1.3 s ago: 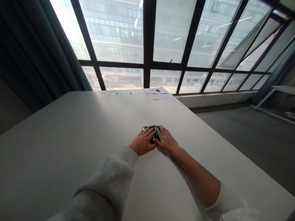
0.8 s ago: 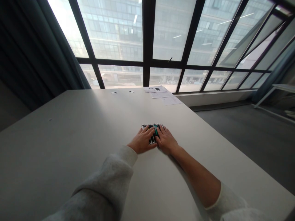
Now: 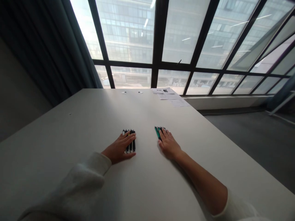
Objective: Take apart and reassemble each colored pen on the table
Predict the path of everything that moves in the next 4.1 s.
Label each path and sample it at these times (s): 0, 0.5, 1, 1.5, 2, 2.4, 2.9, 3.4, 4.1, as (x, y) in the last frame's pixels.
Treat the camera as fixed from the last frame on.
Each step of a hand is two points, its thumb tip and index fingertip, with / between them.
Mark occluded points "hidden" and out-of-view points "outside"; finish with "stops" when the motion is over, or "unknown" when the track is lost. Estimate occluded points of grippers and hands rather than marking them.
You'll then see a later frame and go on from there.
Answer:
bunch of black, yellow and white pens: (130, 141) (117, 147) stops
bunch of green, blue and black pens: (160, 134) (145, 139) (130, 144) (132, 145) stops
left hand: (135, 154)/(137, 138) (122, 162)/(125, 144) (122, 163)/(127, 142) (123, 163)/(127, 143) (122, 163)/(126, 144) (122, 162)/(127, 144) (127, 168)/(132, 146) stops
right hand: (159, 141)/(160, 131) (143, 148)/(145, 136) (122, 155)/(128, 141) (122, 155)/(130, 140) unknown

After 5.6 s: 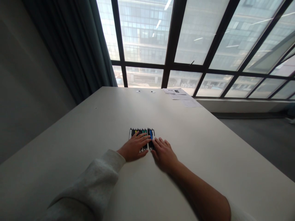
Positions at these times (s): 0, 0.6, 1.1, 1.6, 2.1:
left hand: (147, 151)/(153, 141) (153, 151)/(154, 141) (152, 151)/(153, 140) (151, 150)/(150, 136) (147, 151)/(143, 134)

